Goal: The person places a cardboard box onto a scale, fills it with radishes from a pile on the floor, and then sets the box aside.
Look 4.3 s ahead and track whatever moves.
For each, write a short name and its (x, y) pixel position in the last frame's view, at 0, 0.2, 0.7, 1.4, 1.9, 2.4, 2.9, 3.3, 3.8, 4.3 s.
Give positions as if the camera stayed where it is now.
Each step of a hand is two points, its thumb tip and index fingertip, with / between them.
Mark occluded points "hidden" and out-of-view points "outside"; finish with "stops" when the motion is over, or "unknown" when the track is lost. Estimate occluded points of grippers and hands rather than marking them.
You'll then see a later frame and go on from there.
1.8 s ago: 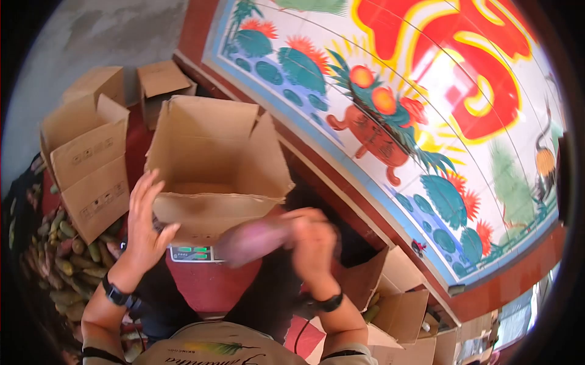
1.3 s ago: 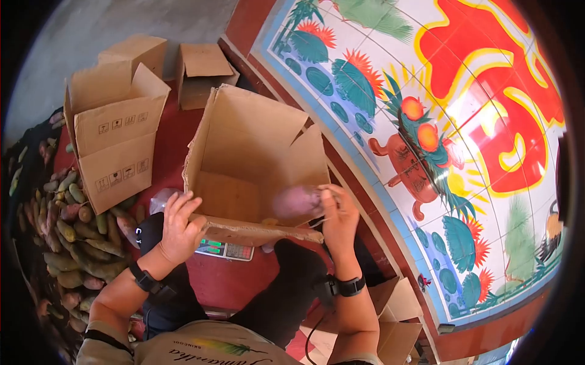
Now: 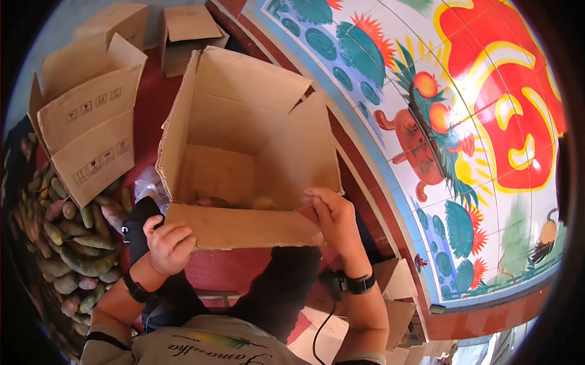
left hand: (188, 241)/(193, 241) (181, 230)/(187, 232) (182, 217)/(177, 208) (187, 216)/(178, 197) (184, 216)/(177, 197) (183, 216)/(177, 198) (184, 218)/(183, 200) (186, 220)/(185, 206) (127, 248)/(104, 230) (127, 312)/(114, 301)
right hand: (316, 200)/(309, 193) (344, 229)/(344, 219) (336, 274)/(337, 273) (325, 285)/(327, 288) (366, 236)/(380, 231) (351, 231)/(364, 225) (326, 222)/(334, 217) (319, 224)/(326, 217) stops

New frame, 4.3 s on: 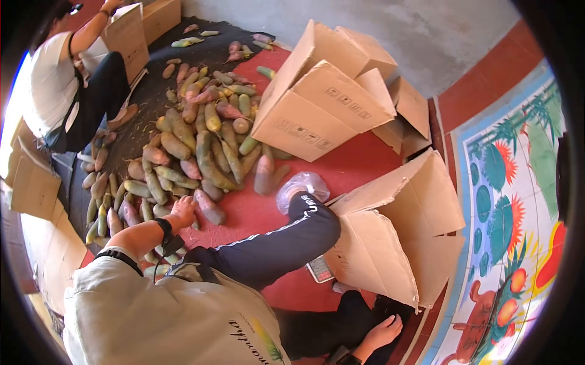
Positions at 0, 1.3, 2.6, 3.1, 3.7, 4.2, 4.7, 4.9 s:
stubby green radish: hidden hidden (215, 201) (396, 151) (404, 232) hidden hidden hidden
left hand: (195, 217)/(197, 202) (161, 206)/(163, 192) (208, 195)/(206, 198) (378, 137)/(369, 152) (417, 222)/(409, 226) (381, 206)/(382, 208) (191, 191)/(189, 192) (160, 218)/(159, 219)

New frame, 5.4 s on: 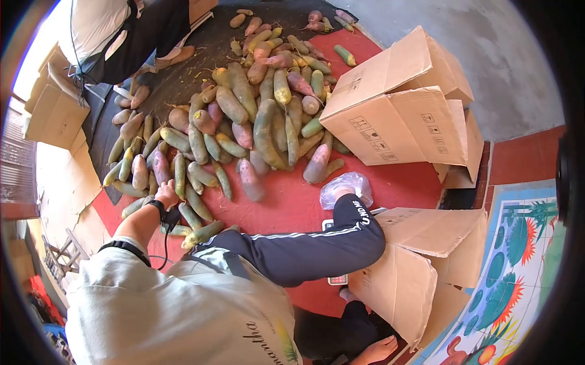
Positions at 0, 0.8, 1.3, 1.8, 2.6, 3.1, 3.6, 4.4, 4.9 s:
long green radish: (180, 174) (182, 169) (213, 160) (445, 210) hidden hidden hidden hidden hidden
green radish with yellow tip: (203, 175) (203, 175) (203, 175) (203, 175) (203, 175) (203, 175) (209, 177) (332, 173) (462, 266)
left hand: (181, 198)/(172, 182) (195, 184)/(188, 183) (213, 178)/(213, 179) (423, 224)/(423, 214) (385, 185)/(385, 185) (209, 157)/(207, 155) (209, 175)/(207, 167) (329, 176)/(325, 158) (459, 279)/(476, 260)

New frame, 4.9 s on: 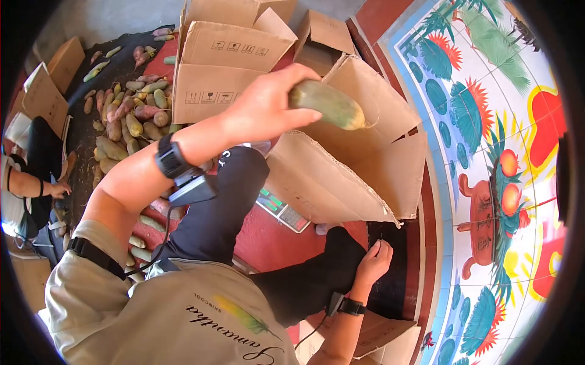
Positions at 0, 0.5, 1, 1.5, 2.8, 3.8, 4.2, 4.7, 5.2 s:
pink and grey radish: (166, 208) (166, 208) (166, 208) (166, 208) (176, 218) (203, 108) (323, 111) hidden hidden
left hand: (314, 113)/(317, 81) (323, 141)/(326, 131) (221, 140)/(224, 127) (157, 208)/(155, 205) (175, 216)/(169, 204) (178, 116)/(180, 108) (305, 116)/(313, 83) (332, 143)/(328, 138) (328, 164)/(338, 143)

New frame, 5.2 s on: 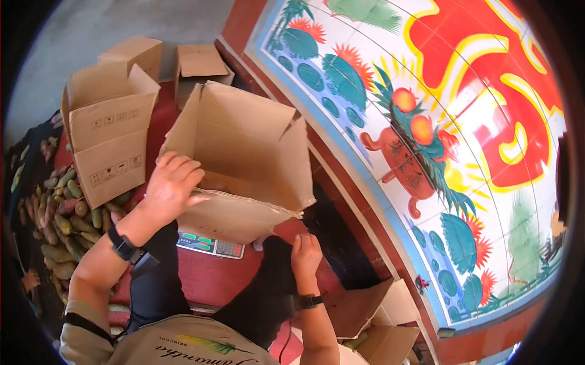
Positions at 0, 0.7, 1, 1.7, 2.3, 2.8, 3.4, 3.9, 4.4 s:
left hand: (203, 197)/(200, 176) (115, 240)/(110, 228) (118, 282)/(115, 278) (116, 295)/(111, 291) (127, 349)/(126, 347) (152, 354)/(150, 351) (159, 340)/(158, 328) (164, 329)/(156, 313) (163, 337)/(162, 327)

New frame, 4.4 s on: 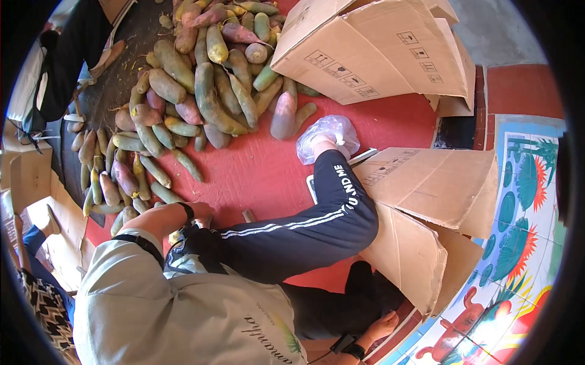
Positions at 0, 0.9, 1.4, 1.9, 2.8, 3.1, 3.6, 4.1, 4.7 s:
thick green radish: (197, 228) (197, 228) hidden hidden (315, 167) (497, 324) (460, 325) hidden hidden
left hand: (203, 232)/(211, 219) (188, 181)/(194, 165) (192, 218)/(201, 211) (179, 221)/(183, 214) (250, 119)/(246, 105) (416, 154)/(419, 116) (448, 267)/(461, 266) (425, 226)/(446, 233) (235, 142)/(235, 137)

